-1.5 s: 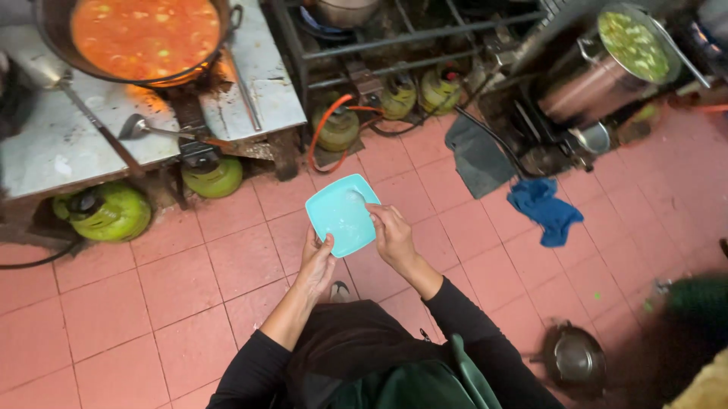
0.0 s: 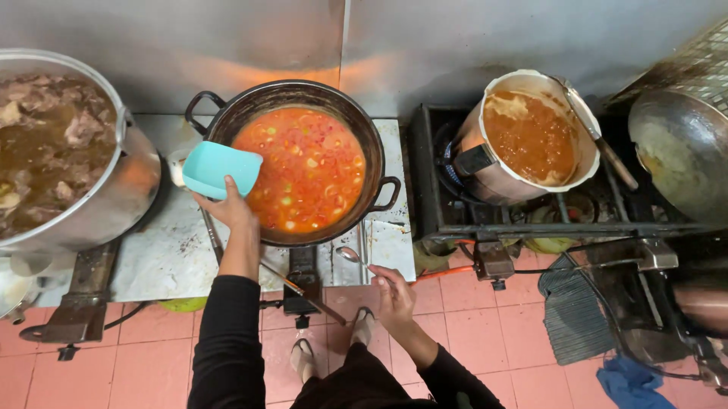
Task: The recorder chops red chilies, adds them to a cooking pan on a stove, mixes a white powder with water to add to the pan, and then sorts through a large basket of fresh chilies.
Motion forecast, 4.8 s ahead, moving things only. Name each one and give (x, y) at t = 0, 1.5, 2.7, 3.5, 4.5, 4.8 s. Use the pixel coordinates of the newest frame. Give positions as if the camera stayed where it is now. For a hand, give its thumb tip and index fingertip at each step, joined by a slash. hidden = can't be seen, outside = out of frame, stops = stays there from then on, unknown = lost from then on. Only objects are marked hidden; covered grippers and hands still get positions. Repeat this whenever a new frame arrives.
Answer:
turquoise square bowl: (221, 170) (293, 227) (116, 302) (161, 304) stops
metal spoon: (359, 260) (298, 253) (129, 325) (169, 328) stops
metal spatula with dark blade: (287, 282) (287, 282) (295, 224) (306, 232) (348, 160) (319, 185)
left hand: (229, 177)/(193, 186) (283, 252)/(265, 237) (138, 330)/(106, 312) (173, 335)/(147, 319) stops
right hand: (382, 279)/(378, 268) (314, 274)/(316, 266) (345, 277)/(350, 263) (326, 252)/(332, 248) (371, 203)/(377, 191) (327, 207)/(336, 206)

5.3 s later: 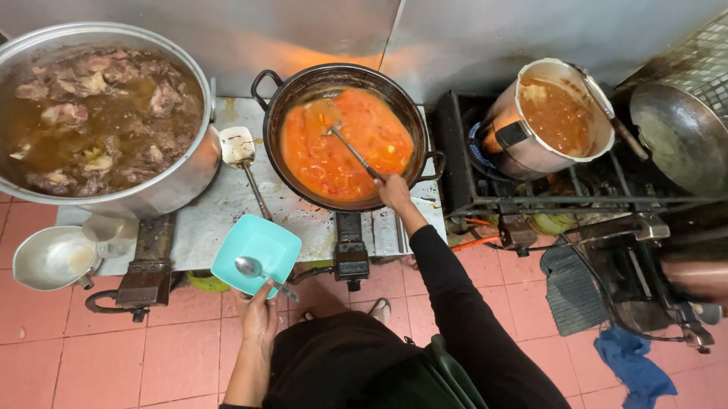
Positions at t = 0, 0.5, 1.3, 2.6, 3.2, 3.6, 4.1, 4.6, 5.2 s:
turquoise square bowl: (256, 256) (262, 254) (261, 262) (260, 318) (241, 305) (277, 266) (415, 262) (579, 368) (720, 379)
metal spoon: (264, 276) (268, 274) (267, 283) (275, 337) (257, 322) (285, 289) (404, 280) (568, 385) outside
metal spatula with dark blade: (354, 152) (429, 152) (362, 210) (401, 177) (340, 249) (326, 241) (357, 236) hidden hidden
left hand: (271, 283)/(246, 270) (276, 280)/(249, 264) (274, 291)/(249, 276) (286, 339)/(254, 327) (266, 325)/(236, 317) (288, 294)/(264, 278) (411, 290)/(396, 255) (571, 385)/(562, 344) (705, 383)/(707, 352)
right hand: (375, 180)/(376, 175) (452, 174)/(457, 169) (389, 227)/(393, 230) (411, 217)/(419, 217) (393, 282)/(397, 271) (372, 273)/(367, 261) (440, 301)/(426, 308) outside outside

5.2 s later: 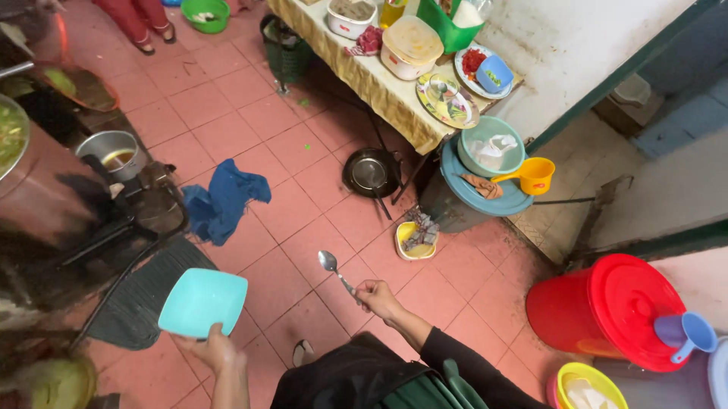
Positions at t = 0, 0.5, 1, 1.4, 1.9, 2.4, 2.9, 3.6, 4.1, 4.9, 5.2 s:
turquoise square bowl: (204, 303) (257, 160) (229, 100) (230, 23) (215, 1) outside outside outside outside outside outside
metal spoon: (340, 277) (345, 166) (402, 44) (417, 41) hidden hidden hidden hidden hidden hidden hidden
left hand: (219, 325)/(173, 328) (259, 178)/(238, 175) (232, 114)/(217, 114) (225, 35)/(216, 34) (209, 12)/(203, 17) outside outside outside outside outside outside
right hand: (354, 291)/(356, 296) (353, 175)/(353, 180) (399, 56)/(397, 62) (414, 49)/(418, 55) outside outside outside outside outside outside outside

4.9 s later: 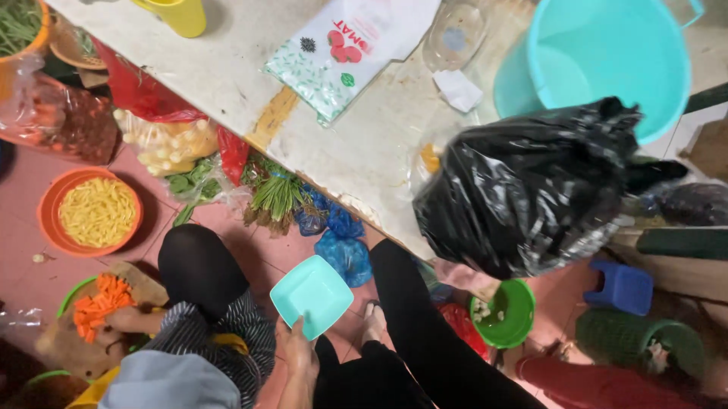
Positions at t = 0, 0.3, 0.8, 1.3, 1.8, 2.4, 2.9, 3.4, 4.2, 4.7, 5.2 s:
turquoise square bowl: (312, 297) (289, 287) (263, 268) (236, 252) (319, 348) outside (329, 295) (344, 184) (387, 38) stops
woven basket of red chilies: hidden hidden hidden (337, 246) (314, 262) (306, 368) (287, 235) (316, 120) (319, 93) stops
left hand: (299, 317)/(290, 308) (278, 306)/(269, 298) (255, 292)/(245, 282) (231, 282)/(213, 270) (286, 346)/(270, 333) outside (242, 336)/(216, 303) (263, 212)/(246, 183) (311, 194)/(305, 155) (250, 160)/(254, 151) (278, 158)/(277, 126)
right hand: (379, 203)/(368, 201) (399, 214)/(386, 208) (464, 269)/(446, 256) (372, 292)/(367, 278) (384, 341)/(373, 347) outside (391, 281)/(376, 270) (394, 194)/(402, 177) (333, 230)/(329, 169) (344, 193)/(345, 176) (308, 164)/(308, 145)

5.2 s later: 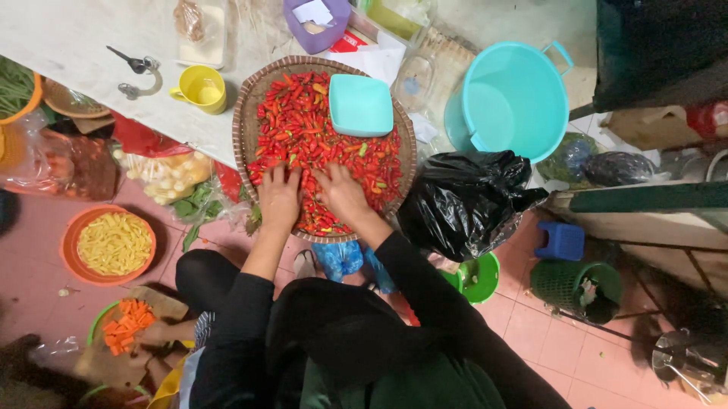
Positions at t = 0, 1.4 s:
left hand: (300, 188)/(297, 168) (329, 126)/(330, 122)
right hand: (319, 189)/(318, 176) (362, 172)/(364, 158)

